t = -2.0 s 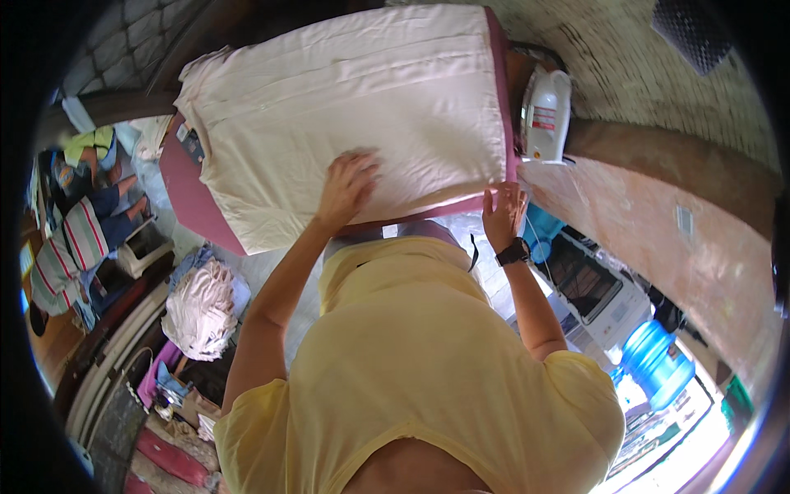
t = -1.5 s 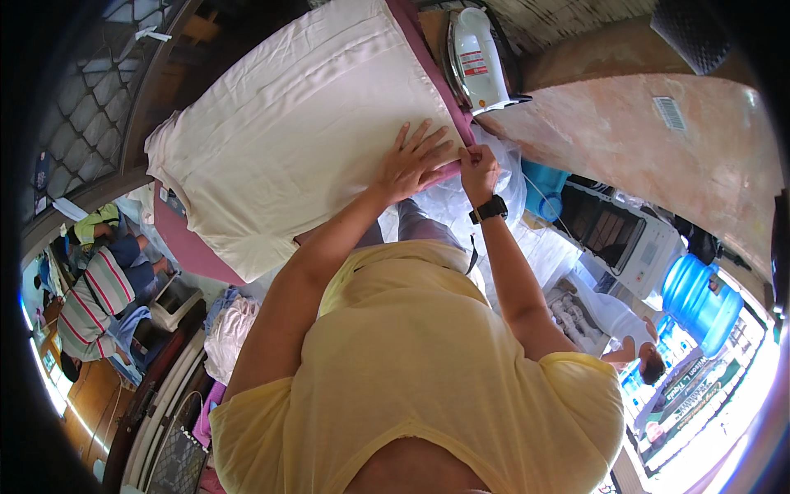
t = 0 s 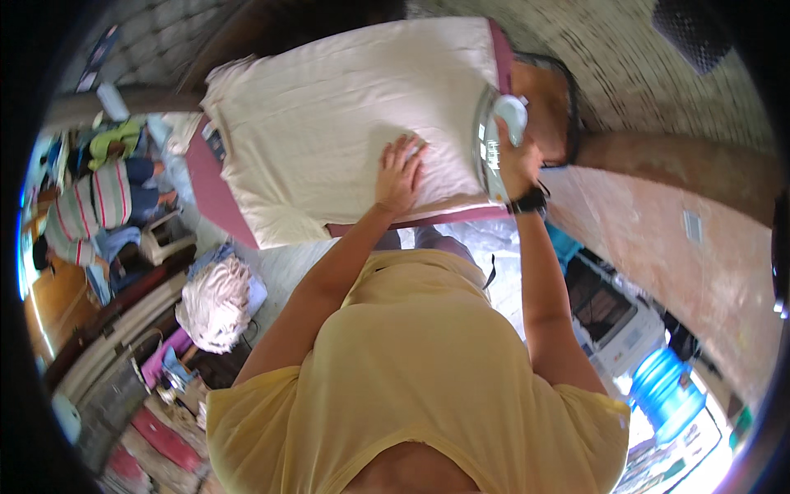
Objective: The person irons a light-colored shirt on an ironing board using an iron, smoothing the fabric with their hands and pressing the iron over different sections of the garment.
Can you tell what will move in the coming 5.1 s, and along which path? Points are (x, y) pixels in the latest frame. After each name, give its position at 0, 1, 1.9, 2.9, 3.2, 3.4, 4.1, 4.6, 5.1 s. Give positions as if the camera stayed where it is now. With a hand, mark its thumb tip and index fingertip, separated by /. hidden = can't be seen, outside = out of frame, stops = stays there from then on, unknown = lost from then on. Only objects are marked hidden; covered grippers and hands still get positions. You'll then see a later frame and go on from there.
white and light-blue clothes iron: (499, 142) (317, 156) (253, 138) (241, 162) (238, 167) (241, 163) (248, 167) (255, 184) (254, 203)
pale cream shirt: (346, 130) (326, 128) (319, 152) (311, 161) (312, 161) (318, 154) (316, 155) (324, 156) (321, 140)
left hand: (424, 165)/(428, 146) (234, 188)/(230, 181) (232, 172)/(226, 180) (250, 207)/(252, 219) (246, 201)/(243, 210) (234, 184)/(233, 190) (224, 191)/(227, 198) (254, 212)/(246, 228) (248, 219)/(249, 216)
right hand: (492, 126)/(513, 136) (294, 166)/(314, 140) (225, 156)/(247, 134) (221, 182)/(236, 156) (215, 187)/(231, 159) (214, 182)/(234, 155) (228, 185)/(240, 154) (237, 203)/(245, 178) (230, 222)/(240, 196)

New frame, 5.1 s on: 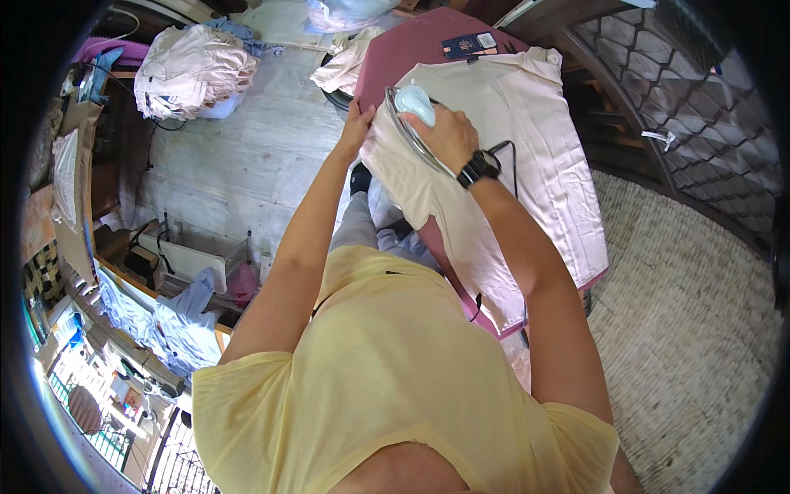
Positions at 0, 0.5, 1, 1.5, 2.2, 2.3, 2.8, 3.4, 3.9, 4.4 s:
white and light-blue clothes iron: (421, 127) (409, 112) (479, 239) (452, 214) (547, 327) (553, 327) (506, 292) (484, 276) (533, 299) (526, 295)
pale cream shirt: (494, 173) (495, 167) (495, 185) (505, 197) (509, 214) (508, 215) (508, 210) (503, 215) (513, 231) (516, 226)
left hand: (372, 103)/(365, 95) (359, 95)/(376, 96) (425, 221)/(423, 203) (398, 194)/(394, 189) (419, 228)/(420, 226) (426, 227)/(424, 226) (429, 216)/(432, 217) (407, 196)/(407, 200) (456, 255)/(462, 252) (471, 244)/(490, 242)
right hand: (401, 110)/(425, 106) (387, 102)/(416, 103) (466, 235)/(479, 231) (439, 210)/(449, 215) (550, 325)/(559, 310) (568, 328)/(572, 320) (503, 292)/(501, 293) (468, 283)/(480, 280) (536, 298)/(530, 305) (522, 295)/(521, 301)

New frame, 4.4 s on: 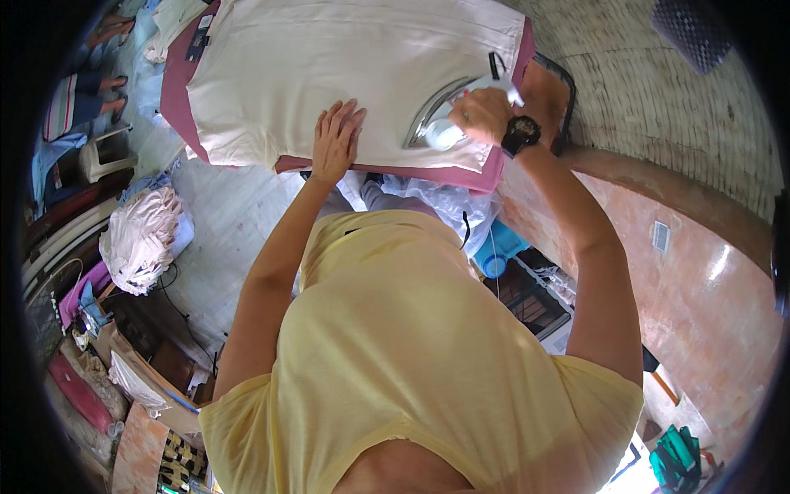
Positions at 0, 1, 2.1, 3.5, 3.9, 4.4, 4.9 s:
white and light-blue clothes iron: (457, 114) (501, 122) (359, 83) (371, 58) (248, 72) (212, 96) (337, 137)
pale cream shirt: (353, 74) (354, 73) (345, 52) (334, 68) (344, 82) (353, 70) (353, 70)
left hand: (353, 128)/(362, 109) (361, 131)/(360, 112) (256, 91)/(252, 76) (251, 95)/(246, 81) (204, 97)/(198, 102) (183, 117)/(184, 120) (189, 123)/(187, 121)
right hand: (450, 117)/(461, 124) (507, 125)/(515, 128) (346, 74)/(364, 82) (361, 55)/(384, 48) (225, 82)/(253, 60) (193, 112)/(214, 85) (319, 149)/(343, 132)

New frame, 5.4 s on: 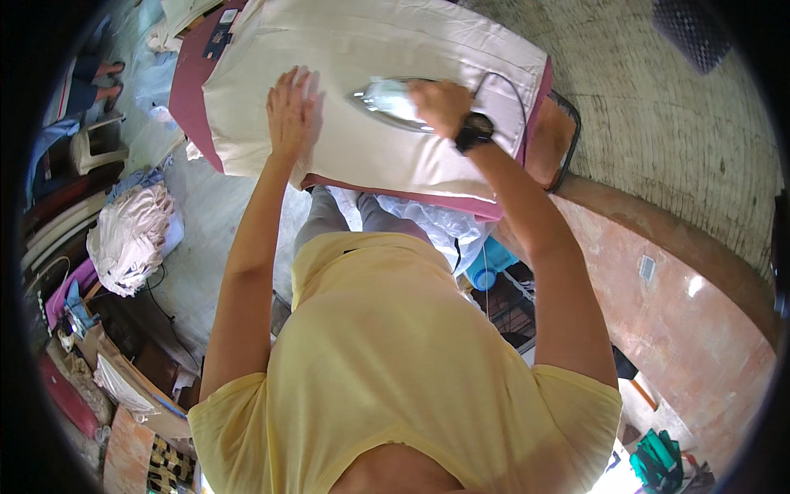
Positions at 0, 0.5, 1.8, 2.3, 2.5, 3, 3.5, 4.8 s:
white and light-blue clothes iron: (402, 104) (391, 160) (517, 155) (518, 180) (554, 165) (557, 154) (559, 161) (559, 161)
pale cream shirt: (364, 89) (364, 89) (394, 80) (408, 87) (408, 87) (379, 84) (383, 86) (361, 122)
left hand: (307, 95)/(305, 76) (301, 84)/(307, 69) (414, 154)/(425, 135) (407, 145)/(415, 126) (318, 108)/(307, 89) (226, 128)/(201, 122) (219, 127)/(214, 137) (210, 131)/(193, 125)
right hand: (413, 96)/(414, 96) (382, 166)/(392, 168) (518, 143)/(522, 161) (531, 159)/(535, 166) (563, 141)/(558, 160) (564, 128)/(570, 146) (494, 162)/(510, 170) (503, 179)/(515, 174)

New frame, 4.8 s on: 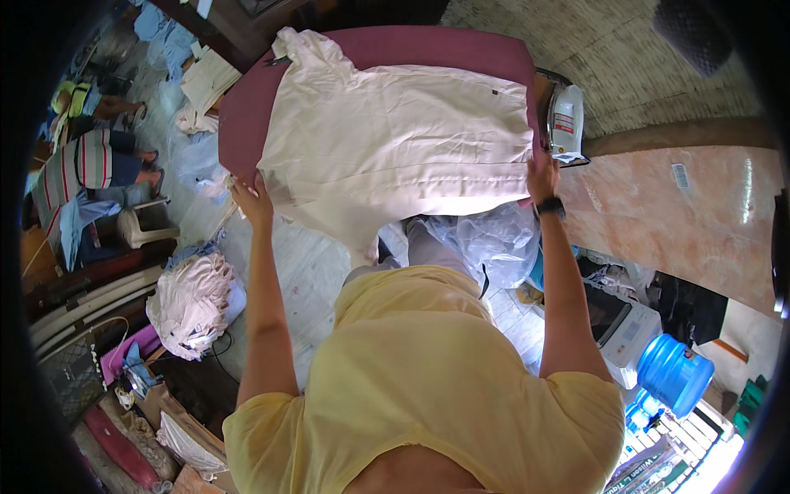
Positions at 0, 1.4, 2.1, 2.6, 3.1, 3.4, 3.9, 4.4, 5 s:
white and light-blue clothes iron: (567, 123) (567, 123) (567, 123) (567, 123) (555, 120) (523, 115) (516, 89) (501, 86) (392, 57)
pale cream shirt: (385, 142) (412, 122) (442, 119) (442, 119) (430, 121) (430, 121) (421, 119) (401, 118) (390, 126)
left hand: (256, 179)/(240, 177) (361, 65)/(361, 58) (501, 62)/(501, 56) (504, 61)/(501, 54) (503, 64)/(497, 58) (507, 67)/(501, 61) (469, 74)/(476, 70) (371, 55)/(377, 50) (331, 63)/(321, 59)
right hand: (525, 160)/(533, 151) (500, 65)/(507, 65) (511, 168)/(522, 163) (538, 149)/(552, 152) (554, 107)/(557, 118) (521, 107)/(528, 124) (515, 70)/(524, 97) (499, 82)/(508, 77) (385, 59)/(396, 50)

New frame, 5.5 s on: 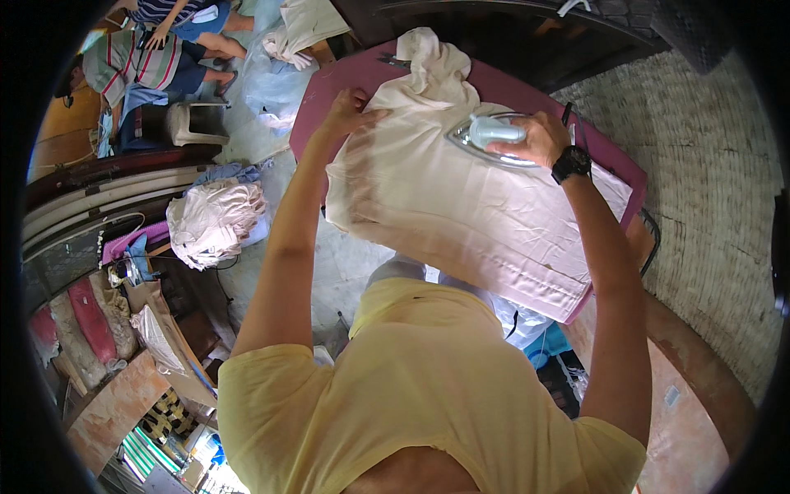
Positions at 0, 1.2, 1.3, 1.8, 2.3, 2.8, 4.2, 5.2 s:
white and light-blue clothes iron: (499, 138) (361, 127) (359, 122) (342, 129) (430, 195) (454, 181) (440, 192) (487, 191)
pale cream shirt: (463, 193) (427, 185) (428, 186) (441, 189) (444, 190) (442, 184) (452, 190) (468, 202)
left hand: (380, 104)/(366, 99) (345, 150)/(331, 146) (342, 152)/(329, 148) (319, 152)/(321, 151) (345, 151)/(336, 153) (344, 149)/(335, 152) (340, 146)/(331, 151) (352, 142)/(341, 138)
right hand: (495, 142)/(511, 121) (339, 124)/(378, 114) (335, 127)/(373, 115) (317, 134)/(353, 121) (413, 211)/(443, 195) (445, 188)/(474, 178) (435, 185)/(456, 190) (496, 185)/(505, 190)

